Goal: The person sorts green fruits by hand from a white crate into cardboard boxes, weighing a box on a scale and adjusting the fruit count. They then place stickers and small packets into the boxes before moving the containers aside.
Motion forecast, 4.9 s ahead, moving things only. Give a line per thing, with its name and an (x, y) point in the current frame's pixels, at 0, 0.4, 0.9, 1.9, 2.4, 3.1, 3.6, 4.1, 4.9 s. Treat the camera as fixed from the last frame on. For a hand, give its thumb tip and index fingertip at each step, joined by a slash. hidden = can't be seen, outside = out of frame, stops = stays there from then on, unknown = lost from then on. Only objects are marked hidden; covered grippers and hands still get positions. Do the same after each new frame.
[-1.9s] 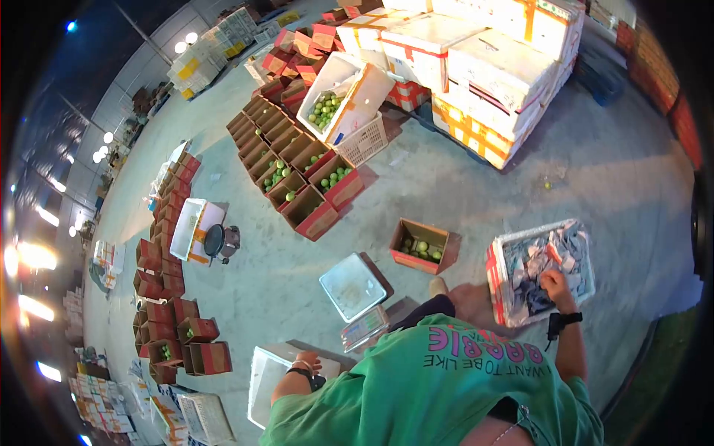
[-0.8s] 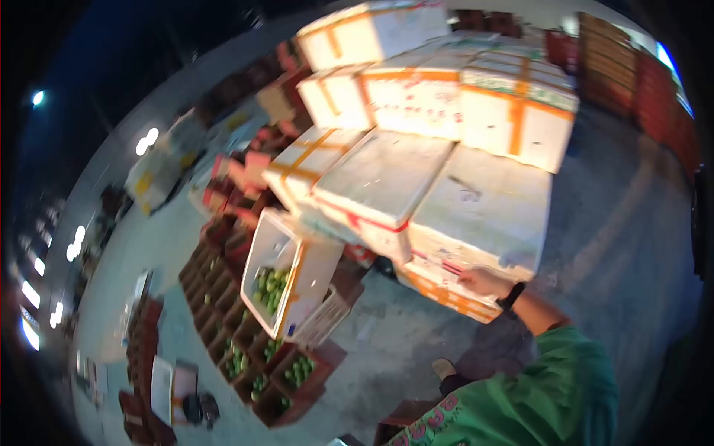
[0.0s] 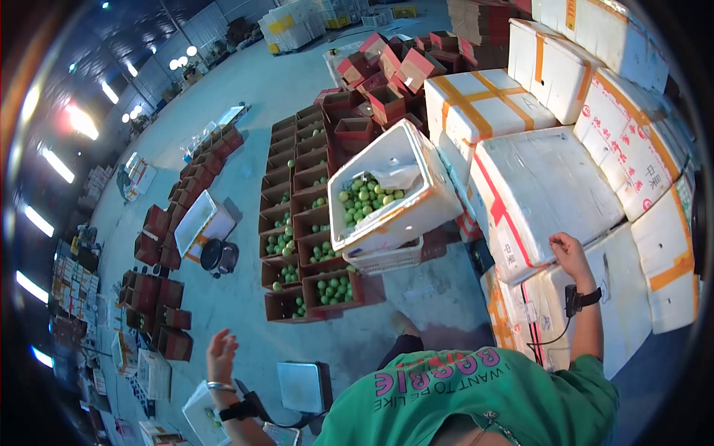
left hand: (231, 338)/(228, 330) (301, 339)/(299, 338) (329, 416)/(329, 417) (124, 341)/(124, 339) (136, 282)/(137, 280) (195, 233)/(197, 233) (184, 247)/(189, 249) (183, 238)/(183, 239) (217, 222)/(225, 213)
right hand: (555, 245)/(553, 241) (481, 228)/(478, 227) (342, 206)/(340, 206) (291, 274)/(293, 274) (248, 247)/(251, 247) (283, 249)/(286, 245) (240, 282)/(249, 287) (182, 267)/(184, 270) (216, 256)/(222, 257)

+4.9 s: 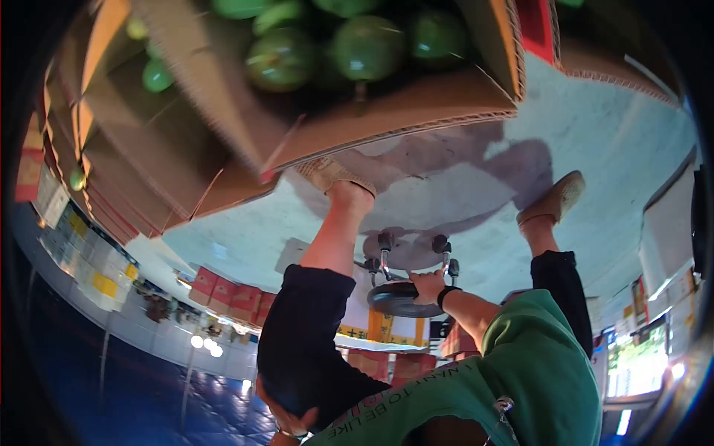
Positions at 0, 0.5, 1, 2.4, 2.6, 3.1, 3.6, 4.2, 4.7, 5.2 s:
left hand: (311, 406)/(263, 376) (358, 352)/(285, 371) outside unknown
right hand: (417, 302)/(413, 280) (428, 261)/(413, 239) unknown

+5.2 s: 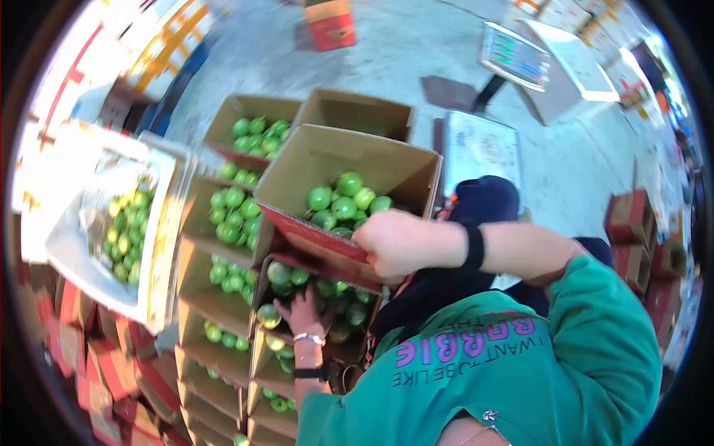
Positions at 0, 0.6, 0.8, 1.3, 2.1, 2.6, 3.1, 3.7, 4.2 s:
red cardboard fruit box: (348, 201) (514, 85) (515, 110) (510, 149) stops
handful of green fruits: hidden hidden hidden hidden (275, 286) (280, 267) (328, 227) (500, 91) (584, 134)
round green fruit: (269, 316) (269, 316) (269, 316) (269, 316) (271, 308) (272, 305) (269, 312) (291, 268) (449, 105)
left hand: (335, 310)/(308, 285) (344, 293)/(314, 275) (339, 297)/(310, 277) (329, 285)/(306, 275) (303, 323)/(281, 320) (299, 318)/(274, 299) (305, 324)/(279, 296) (347, 294)/(321, 231) (510, 73)/(490, 50)
right hand: (378, 258)/(372, 250) (599, 78)/(588, 73) (533, 107)/(533, 105) (556, 208)/(558, 187) (340, 282)/(331, 269) (288, 296)/(287, 287) (277, 292)/(275, 289) (539, 145)/(552, 69) (660, 222)/(663, 217)

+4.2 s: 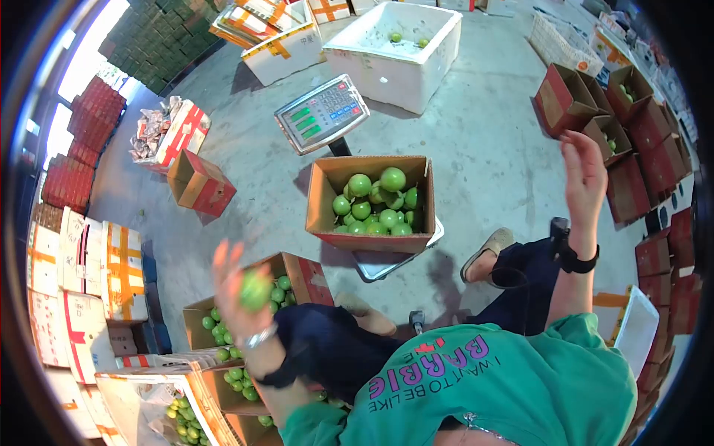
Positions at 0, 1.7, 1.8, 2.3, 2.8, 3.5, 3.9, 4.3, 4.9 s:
red cardboard fruit box: (370, 204) (573, 141) (568, 145) hidden hidden hidden hidden hidden hidden
red cardboard fruit box: (284, 288) (284, 288) (284, 288) (284, 288) (284, 288) (276, 291) (267, 241) (269, 224) (269, 224)
red cardboard fruit box: (209, 323) (209, 323) (209, 323) (209, 323) (209, 323) (209, 323) (209, 323) (209, 323) (251, 302)
round green fruit: (254, 290) hidden (277, 266) hidden hidden hidden hidden hidden hidden
left hand: (235, 275)/(227, 248) (304, 214)/(306, 210) (274, 229)/(278, 224) (294, 415)/(286, 414) (226, 374)/(220, 371) (218, 323)/(211, 325) (268, 339)/(247, 346) (272, 336)/(253, 346) (285, 343)/(286, 346)
right hand: (559, 150)/(560, 137) (576, 144)/(576, 145) (579, 139)/(578, 138) (302, 321)/(289, 313) (255, 293)/(269, 277) (292, 280)/(296, 270) (281, 225)/(281, 223) (229, 302)/(213, 304) (290, 290)/(286, 292)

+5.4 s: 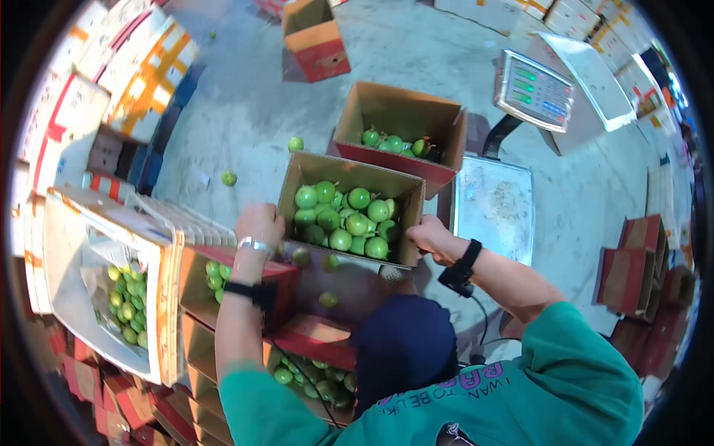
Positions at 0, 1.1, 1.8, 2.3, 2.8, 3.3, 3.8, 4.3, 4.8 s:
red cardboard fruit box: (402, 134) (402, 134) (402, 134) (402, 134) (402, 134) (394, 145) (359, 196) stops
red cardboard fruit box: (351, 211) (562, 214) (535, 218) stops
pair of green fruits: hidden hidden (308, 293) (323, 285) (379, 131) hidden hidden hidden hidden
handful of green fruits: hidden hidden hidden (534, 211) (540, 207) (501, 110) hidden hidden hidden
left hand: (277, 216)/(269, 218) (393, 231)/(378, 238) (325, 294)/(296, 293) (318, 271)/(316, 277) (374, 113)/(369, 105) (394, 175)/(396, 173) (463, 184)/(459, 156) (557, 252)/(556, 229) (389, 285)/(376, 266)
right hand: (409, 233)/(411, 238) (608, 225)/(608, 213) (533, 219)/(536, 187) (528, 206)/(538, 192) (535, 212)/(542, 201) (497, 111)/(488, 110) (555, 247)/(554, 212) (529, 249)/(515, 217) (517, 241)/(503, 215)

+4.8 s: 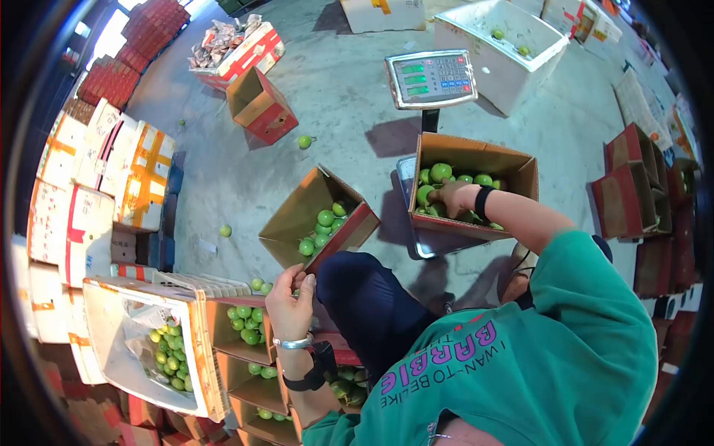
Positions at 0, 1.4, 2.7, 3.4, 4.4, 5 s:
red cardboard fruit box: (474, 187) hidden (660, 285) hidden hidden hidden
red cardboard fruit box: hidden hidden hidden (337, 396) (315, 358) (322, 340)

